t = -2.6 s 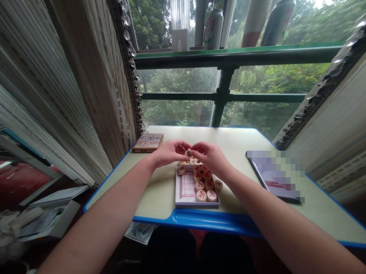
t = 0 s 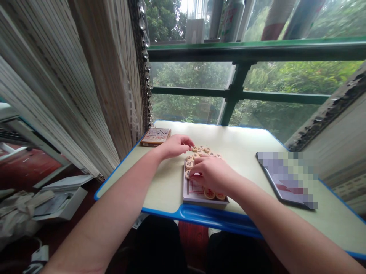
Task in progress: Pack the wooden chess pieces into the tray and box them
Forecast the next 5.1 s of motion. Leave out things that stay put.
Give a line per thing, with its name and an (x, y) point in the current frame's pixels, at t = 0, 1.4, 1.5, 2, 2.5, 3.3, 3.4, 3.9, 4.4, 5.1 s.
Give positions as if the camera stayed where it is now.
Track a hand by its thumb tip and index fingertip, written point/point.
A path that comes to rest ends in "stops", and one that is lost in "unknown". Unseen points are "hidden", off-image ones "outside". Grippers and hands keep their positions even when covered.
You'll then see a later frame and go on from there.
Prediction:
left hand: (187, 149)/(194, 148) (191, 156)/(198, 160) (191, 156)/(198, 160) (189, 149)/(197, 149) (190, 152)/(199, 150) (198, 156)/(199, 152) (198, 154)/(199, 152) (186, 149)/(193, 147) (191, 152)/(193, 146) (192, 151)/(194, 147)
right hand: (194, 176)/(191, 178) (219, 150)/(213, 148) (219, 151)/(212, 149) (215, 152)/(206, 147) (219, 158)/(213, 154) (205, 157)/(204, 151) (204, 157)/(203, 152) (222, 149)/(215, 148) (228, 152)/(223, 150) (211, 149)/(205, 149)

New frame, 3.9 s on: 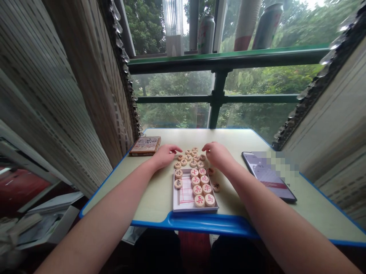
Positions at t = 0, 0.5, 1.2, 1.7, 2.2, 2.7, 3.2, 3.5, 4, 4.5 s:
right hand: (209, 151)/(203, 151) (215, 154)/(211, 153) (198, 152)/(192, 153) (196, 160)/(190, 163) (196, 158)/(190, 160) (200, 159)/(194, 161) (192, 161)/(193, 160) (194, 161)/(191, 159) (193, 160)/(191, 158) (190, 161)/(188, 157)

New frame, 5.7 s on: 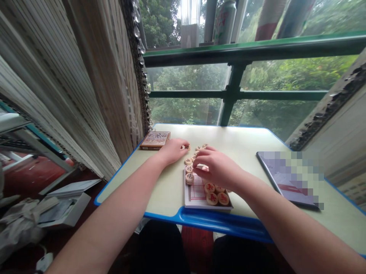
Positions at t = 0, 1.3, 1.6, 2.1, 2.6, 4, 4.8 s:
round wooden chess piece, black character: (186, 147) (199, 147) (199, 146) (196, 163) (193, 189) (189, 189) (189, 189)
left hand: (189, 150)/(190, 147) (200, 155)/(202, 145) (200, 153)/(202, 143) (188, 152)/(199, 144) (186, 155)/(199, 153) (191, 160)/(191, 159) (191, 161)/(191, 160)
right hand: (195, 170)/(194, 171) (202, 149)/(202, 147) (199, 149)/(200, 146) (196, 166)/(198, 164) (196, 193)/(203, 190) (194, 188)/(196, 190) (196, 179)/(197, 180)

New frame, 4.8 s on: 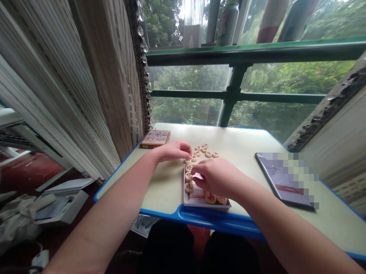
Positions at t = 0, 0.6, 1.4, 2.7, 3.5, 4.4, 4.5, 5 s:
right hand: (196, 178)/(196, 178) (192, 177)/(195, 178) (210, 148)/(211, 153) (214, 153)/(210, 154) (203, 155)/(199, 155) (213, 153)/(205, 151) (216, 154)/(207, 152) (218, 161)/(212, 161)

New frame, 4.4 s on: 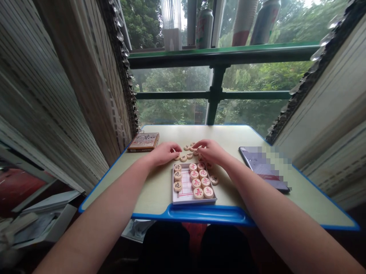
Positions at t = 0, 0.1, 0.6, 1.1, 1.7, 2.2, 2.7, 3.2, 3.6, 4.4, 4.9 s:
round wooden chess piece, black character: (214, 180) (214, 180) (214, 180) (214, 180) (214, 180) (212, 175) (210, 164) (209, 165) (210, 162) (180, 183) (179, 183)
left hand: (179, 154)/(181, 153) (179, 155)/(182, 154) (179, 153)/(183, 153) (176, 154)/(183, 155) (180, 156)/(183, 156) (181, 154)/(185, 154) (189, 150)/(190, 151) (182, 153)/(176, 159) (178, 161)/(177, 164) stops
right hand: (200, 150)/(192, 150) (203, 151)/(195, 150) (204, 158)/(199, 159) (203, 167)/(199, 166) (214, 154)/(211, 155) (215, 177)/(220, 174) (215, 167)/(216, 166) (209, 167)/(217, 166) (210, 169)/(212, 167) (182, 187)/(184, 180) (181, 187)/(183, 180)

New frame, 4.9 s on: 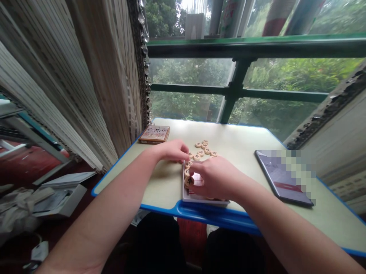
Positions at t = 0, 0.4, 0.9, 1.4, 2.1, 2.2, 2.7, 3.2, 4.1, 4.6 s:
round wooden chess piece: hidden hidden hidden hidden hidden hidden hidden (208, 146) (207, 144) (189, 190)
left hand: (188, 160)/(186, 162) (188, 160)/(186, 162) (190, 159)/(185, 162) (192, 158)/(188, 161) (192, 146)/(192, 147) (192, 144)/(193, 140) (194, 143)/(197, 143) (185, 155)/(194, 153) (188, 148)/(193, 151) (189, 149)/(194, 150)
right hand: (193, 185)/(195, 178) (192, 185)/(195, 181) (198, 156)/(199, 159) (210, 145)/(209, 145) (218, 147)/(209, 147) (218, 148)/(210, 147) (220, 147)/(210, 144) (212, 147)/(205, 147) (205, 144)/(205, 142) (192, 191)/(190, 192)

